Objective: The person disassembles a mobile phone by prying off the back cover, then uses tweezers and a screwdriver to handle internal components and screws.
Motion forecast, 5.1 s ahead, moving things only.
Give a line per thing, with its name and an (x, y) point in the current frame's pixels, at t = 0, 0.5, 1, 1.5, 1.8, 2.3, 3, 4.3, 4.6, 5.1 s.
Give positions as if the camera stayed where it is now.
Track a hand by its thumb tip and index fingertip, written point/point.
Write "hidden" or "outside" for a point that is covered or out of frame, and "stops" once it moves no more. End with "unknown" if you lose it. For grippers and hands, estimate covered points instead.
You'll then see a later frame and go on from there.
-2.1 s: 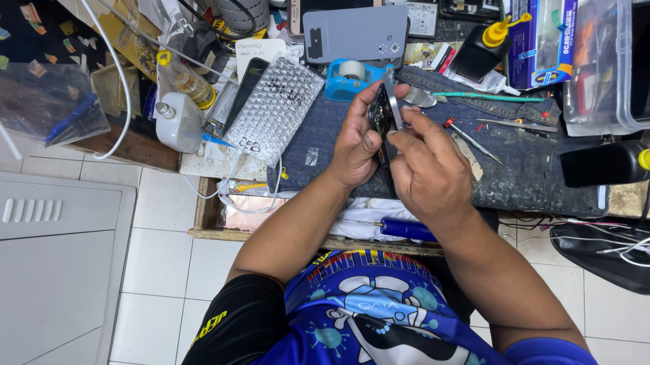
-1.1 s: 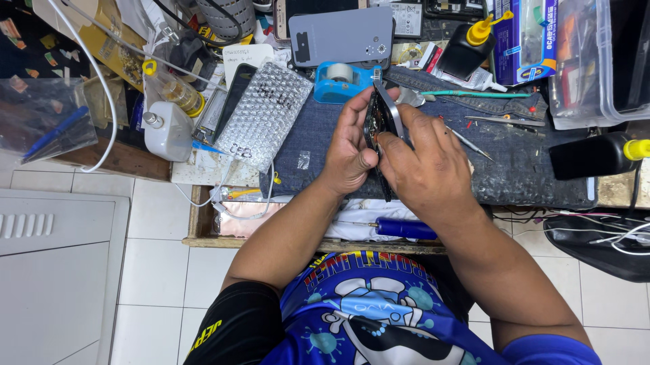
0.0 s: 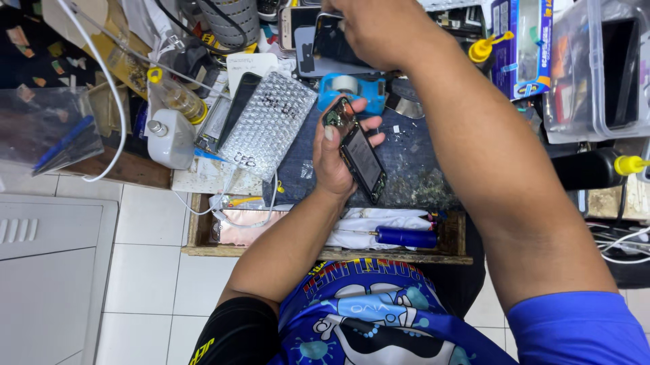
opened phone with exposed battery: (354, 149) (356, 148) (375, 167) (381, 164) (376, 161) (369, 158) stops
phone back cover: (350, 41) (350, 75) stops
left hand: (328, 129)/(344, 98) (314, 123)/(360, 96) (344, 132)/(394, 118) (354, 135)/(397, 121) (338, 128)/(388, 116) (325, 122)/(382, 113) stops
right hand: (348, 23)/(339, 11) (404, 88)/(407, 82) (463, 150)/(434, 142) (476, 146)/(440, 140) (448, 165)/(439, 159) (382, 220)/(403, 174) (384, 215)/(397, 181) stops

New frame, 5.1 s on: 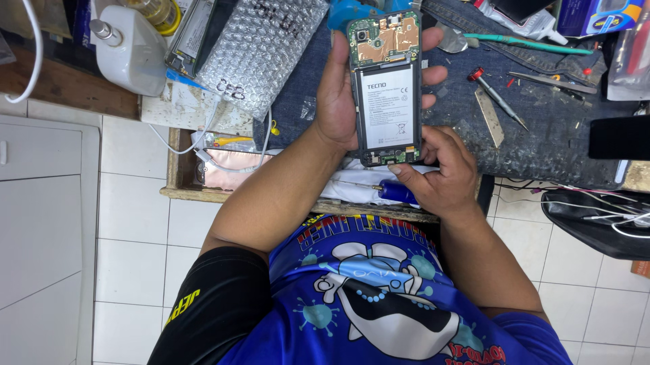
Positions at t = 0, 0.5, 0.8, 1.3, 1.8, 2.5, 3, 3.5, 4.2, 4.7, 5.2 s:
opened phone with exposed battery: (386, 89) (350, 48) (343, 40) (374, 65) (385, 66) (398, 71) (383, 64) (380, 62) (388, 72) (393, 81) (401, 90)
metal tweezers: (552, 82) (552, 82) (577, 76) (553, 96) (525, 121) (443, 171) (415, 177) (426, 181) (430, 188) (446, 190) (489, 169)
left hand: (332, 33)/(417, 20) (292, 28)/(369, 3) (277, 26)/outside (321, 35)/(401, 16) (335, 31)/(411, 19) (354, 36)/(423, 32) (335, 28)/(408, 13) (328, 25)/(408, 14) (334, 36)/(418, 27) (340, 44)/(426, 34) (352, 59)/(435, 49)
right hand: (389, 164)/(414, 126) (488, 135)/(494, 120) (592, 99)/(597, 85) (575, 73)/(585, 70) (493, 131)/(505, 107) (419, 157)/(420, 155) (399, 164)/(402, 169) (409, 166)/(408, 169) (410, 173)/(414, 176) (420, 178)/(429, 175) (458, 158)/(473, 151)

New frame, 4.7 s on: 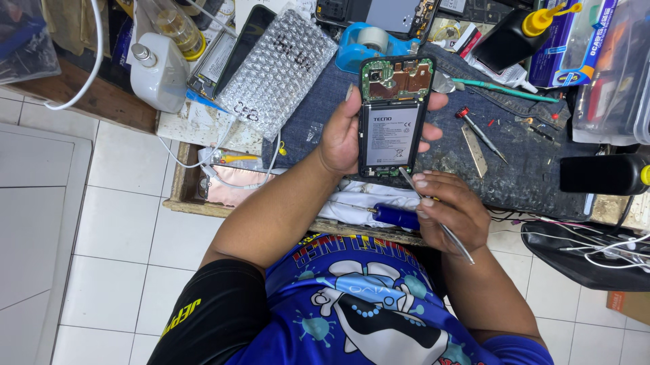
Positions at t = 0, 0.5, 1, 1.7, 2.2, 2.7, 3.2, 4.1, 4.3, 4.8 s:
metal tweezers: (437, 215) (476, 197) (436, 209) (413, 206) (445, 209) (473, 209) (471, 209) (487, 204) (468, 202) (499, 199)
left hand: (349, 84)/(420, 82) (359, 97)/(428, 94) (353, 81)/(418, 80) (356, 76)/(417, 76) (351, 75)/(416, 74) (347, 77)/(413, 77) (346, 78)/(412, 77) (347, 81)/(416, 81) (345, 82)/(416, 85) (343, 87)/(417, 83)
right hand: (414, 203)/(423, 200) (450, 186)/(462, 180) (417, 200)/(428, 195) (397, 195)/(402, 194) (427, 201)/(437, 194) (453, 202)/(461, 192) (455, 206)/(462, 195) (456, 189)/(469, 183) (443, 191)/(456, 185) (425, 185)/(434, 179)

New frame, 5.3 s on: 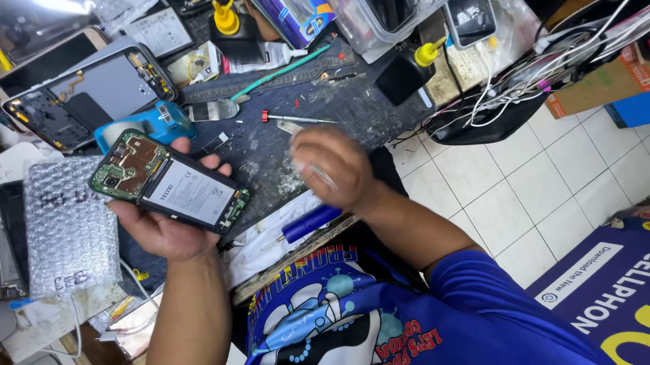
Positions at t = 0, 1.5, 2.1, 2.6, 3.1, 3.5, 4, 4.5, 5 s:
opened phone with exposed battery: (170, 182) (185, 190) (199, 183) (200, 182) (201, 179) (196, 180) (152, 193) (128, 201) (156, 196)
metal tweezers: (321, 174) (304, 123) stops
pale blue flat pry tool: hidden (483, 111) (288, 211) (274, 222) (253, 220) (252, 221) (290, 159) (321, 108) (321, 108)
flat metal cutter blade: (290, 128) (290, 128) (290, 128) (290, 128) (290, 128) (290, 128) (290, 128) (290, 128) (299, 147)
left hand: (106, 209)/(152, 149) (126, 203)/(170, 152) (143, 189)/(191, 146) (146, 187)/(191, 146) (152, 184)/(200, 145) (139, 187)/(190, 143) (92, 214)/(138, 154) (69, 236)/(109, 169) (98, 221)/(141, 161)
right hand: (296, 163)/(296, 155) (487, 104)/(482, 103) (284, 218)/(278, 214) (269, 229)/(259, 227) (268, 222)/(250, 227) (255, 228)/(256, 231) (325, 146)/(317, 139) (333, 94)/(328, 80) (309, 153)/(312, 140)

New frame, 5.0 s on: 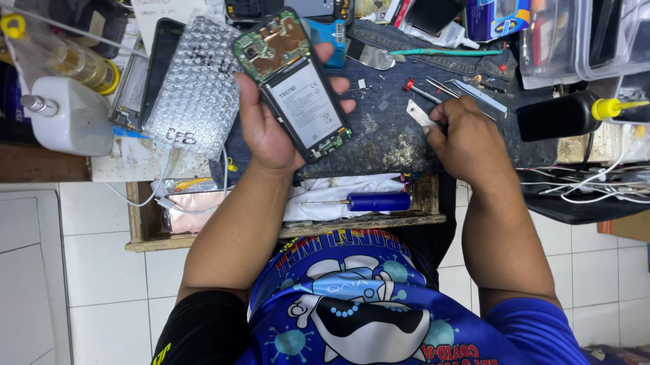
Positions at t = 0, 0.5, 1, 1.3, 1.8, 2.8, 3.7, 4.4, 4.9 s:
opened phone with exposed battery: (292, 86) (317, 95) (330, 95) (331, 93) (332, 94) (309, 88) (325, 88) (331, 91) (314, 87)
flat metal cutter blade: (422, 118) (397, 136) (377, 151) (367, 150) (366, 149) (358, 139) (366, 151) (353, 151) (348, 143)
left hand: (234, 79)/(301, 43) (261, 80)/(333, 60) (279, 79)/(342, 58) (279, 75)/(344, 55) (279, 73)/(343, 53) (256, 70)/(316, 41) (272, 69)/(337, 47) (281, 69)/(343, 51) (259, 69)/(324, 44)
right hand: (428, 129)/(439, 117) (415, 142)/(414, 143) (396, 155)/(383, 150) (378, 156)/(368, 151) (380, 156)/(370, 151) (366, 145)/(360, 141) (381, 156)/(369, 155) (364, 157)/(353, 153) (355, 147)/(346, 143)

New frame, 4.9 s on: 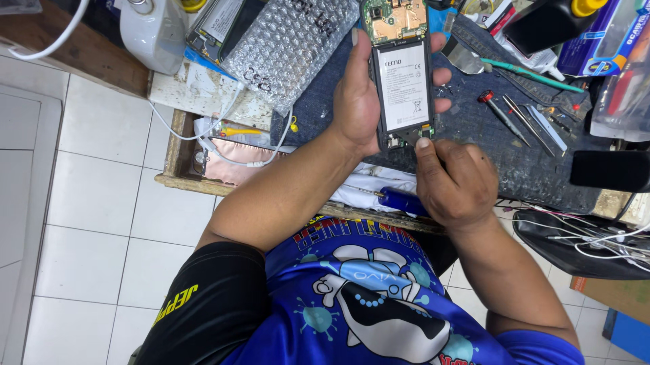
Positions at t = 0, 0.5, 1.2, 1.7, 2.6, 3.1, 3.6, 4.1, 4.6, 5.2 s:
opened phone with exposed battery: (401, 71) (399, 71) (419, 79) (421, 79) (399, 76) (403, 72) (387, 58) (386, 73) (381, 71) (411, 91)
flat metal cutter blade: (413, 139) (409, 142) (414, 151) (413, 148) (404, 145) (411, 126) (398, 111) (396, 122) (394, 136) (423, 166)
left hand: (354, 35)/(428, 30) (351, 39)/(422, 27) (380, 42)/(446, 40) (382, 44)/(447, 43) (353, 41)/(421, 32) (353, 46)/(402, 34) (346, 47)/(395, 47) (335, 45)/(402, 40) (330, 40)/(395, 23) (352, 60)/(428, 43)
right hand: (425, 144)/(420, 138) (414, 150)/(413, 147) (431, 161)/(425, 156) (430, 157)/(423, 151) (414, 150)/(409, 149) (412, 145)/(415, 134) (406, 130)/(410, 124) (402, 150)/(399, 147) (399, 143)/(399, 139) (440, 177)/(437, 179)

